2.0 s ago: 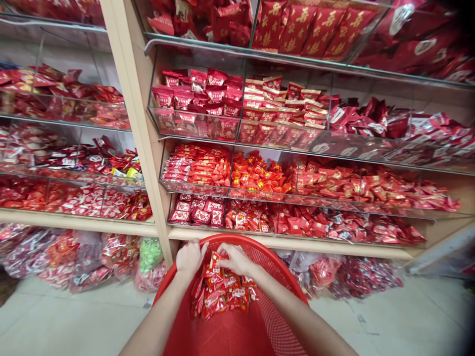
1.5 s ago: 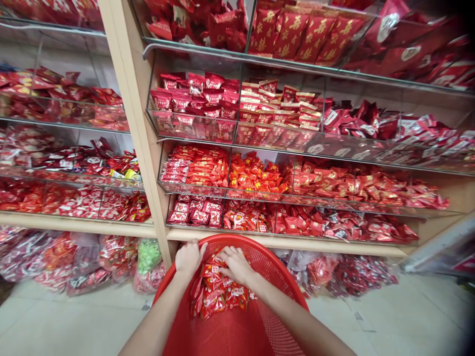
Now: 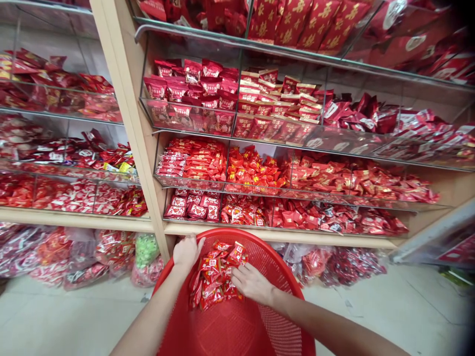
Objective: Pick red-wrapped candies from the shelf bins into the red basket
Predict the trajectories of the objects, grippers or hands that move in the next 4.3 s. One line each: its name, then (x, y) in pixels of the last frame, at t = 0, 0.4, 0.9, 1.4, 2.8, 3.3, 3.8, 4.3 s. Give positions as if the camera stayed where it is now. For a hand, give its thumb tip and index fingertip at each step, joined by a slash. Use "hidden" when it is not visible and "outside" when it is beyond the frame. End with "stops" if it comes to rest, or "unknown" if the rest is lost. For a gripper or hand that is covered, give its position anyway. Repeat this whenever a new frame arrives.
right hand: (235, 282)/(235, 283) (235, 276)/(233, 277) (234, 276)/(230, 275) (229, 262)/(236, 261) (236, 254)/(234, 256) (236, 259)/(233, 260) (239, 251)/(234, 254) (247, 217)/(250, 211)

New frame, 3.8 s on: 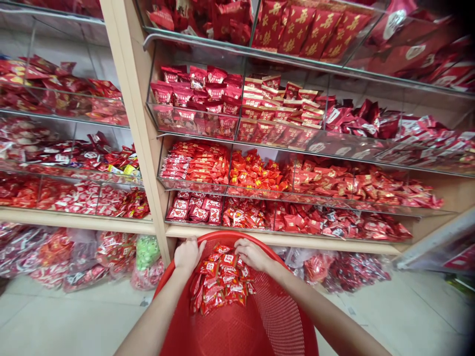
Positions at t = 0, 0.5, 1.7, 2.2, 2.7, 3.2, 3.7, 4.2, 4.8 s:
red plastic basket: (234, 305) (236, 302) (237, 294) (237, 294) (237, 294) (237, 294) (237, 294) (237, 294) (234, 299)
red-wrapped candy: hidden (250, 218) (226, 246) (228, 246) (229, 242) (213, 234) (216, 242) (217, 255) (215, 254)
left hand: (204, 241)/(194, 243) (204, 241)/(194, 243) (226, 242)/(225, 245) (224, 241)/(221, 246) (222, 238)/(221, 243) (206, 232)/(201, 228) (209, 238)/(206, 234) (211, 248)/(211, 247) (203, 242)/(201, 237)
right hand: (241, 255)/(235, 257) (249, 220)/(251, 214) (230, 255)/(224, 238) (234, 244)/(233, 248) (240, 239)/(239, 248) (241, 248)/(237, 246) (228, 273)/(231, 256) (229, 271)/(229, 256) (240, 245)/(236, 240)

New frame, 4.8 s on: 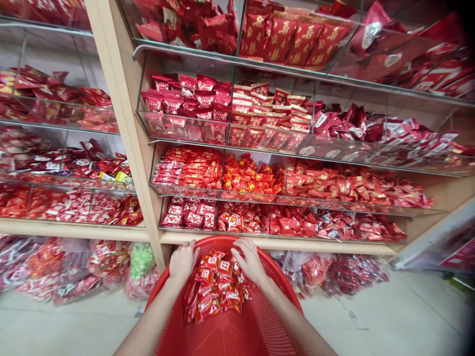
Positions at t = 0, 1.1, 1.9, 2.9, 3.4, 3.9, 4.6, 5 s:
red-wrapped candy: hidden (237, 223) (224, 257) (224, 258) (224, 258) hidden hidden hidden
red-wrapped candy: hidden hidden hidden (228, 217) (230, 231) (217, 249) (217, 246) (199, 238)
left hand: (197, 248)/(195, 243) (196, 248)/(194, 244) (195, 248)/(193, 244) (193, 249)/(191, 243) (195, 249)/(194, 245) (195, 251)/(194, 244) (217, 257)/(218, 236) (202, 238)/(201, 228)
right hand: (235, 250)/(231, 245) (239, 225)/(235, 225) (228, 245)/(228, 250) (230, 221)/(227, 221) (238, 230)/(239, 234) (225, 249)/(227, 251) (224, 246)/(226, 249) (212, 250)/(211, 246)

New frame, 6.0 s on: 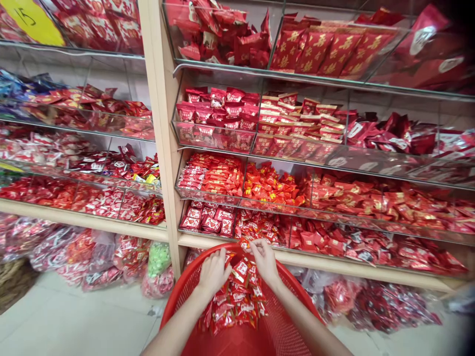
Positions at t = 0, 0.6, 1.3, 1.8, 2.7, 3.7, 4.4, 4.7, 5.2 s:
red plastic basket: (241, 311) (241, 311) (246, 316) (240, 310) (244, 315) (243, 309) (244, 318) (245, 322) (245, 322)
red-wrapped candy: hidden hidden hidden (239, 229) (248, 261) (248, 263) hidden hidden hidden
red-wrapped candy: hidden hidden hidden hidden hidden (246, 233) (253, 257) (245, 261) (244, 263)
left hand: (229, 264)/(226, 251) (234, 256)/(232, 254) (212, 249)/(213, 250) (212, 251)/(213, 251) (213, 251)/(214, 251) (213, 251)/(214, 251) (221, 243)/(224, 241) (242, 251)/(238, 257) (241, 249)/(237, 260)
right hand: (251, 243)/(252, 246) (252, 252)/(249, 256) (227, 254)/(225, 251) (238, 232)/(237, 227) (247, 256)/(252, 258) (246, 240)/(247, 237) (257, 254)/(251, 254) (250, 255)/(241, 258) (246, 263)/(243, 265)

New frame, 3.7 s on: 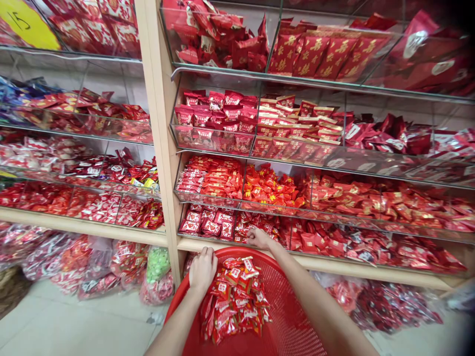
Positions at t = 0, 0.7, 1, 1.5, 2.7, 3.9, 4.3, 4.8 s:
red plastic basket: (245, 314) (246, 325) (248, 329) (248, 329) (246, 336) (248, 323) (248, 335) (246, 335)
red-wrapped candy: (246, 235) (254, 261) (246, 265) (245, 267) hidden hidden hidden hidden
red-wrapped candy: hidden hidden hidden hidden hidden (268, 238) (278, 264) (275, 287)
left hand: (213, 255)/(214, 256) (221, 247)/(224, 245) (242, 255)/(238, 261) (241, 252)/(238, 264) (220, 253)/(216, 252) stops
right hand: (246, 243)/(247, 240) (258, 257)/(251, 258) (251, 259)/(242, 262) (247, 267)/(244, 269) (279, 308)/(273, 296) (267, 243)/(272, 234) (278, 270)/(280, 261) (281, 295)/(278, 278)

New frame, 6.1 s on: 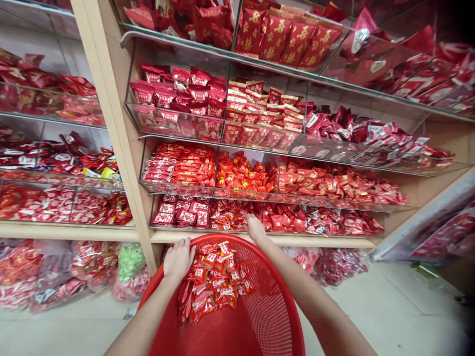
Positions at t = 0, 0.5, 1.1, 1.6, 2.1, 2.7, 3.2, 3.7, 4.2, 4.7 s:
red-wrapped candy: (246, 217) (253, 217) (245, 259) (239, 263) (236, 262) hidden hidden hidden hidden hidden
red-wrapped candy: hidden hidden hidden hidden hidden hidden (238, 212) (252, 262) (246, 266) (243, 266)
right hand: (246, 225)/(245, 218) (253, 218)/(250, 218) (251, 263)/(245, 265) (249, 270)/(237, 266) (247, 269)/(239, 266) (233, 222)/(234, 217) (237, 215)/(236, 216) (256, 254)/(257, 257) (250, 262)/(248, 268) (248, 267)/(245, 264)

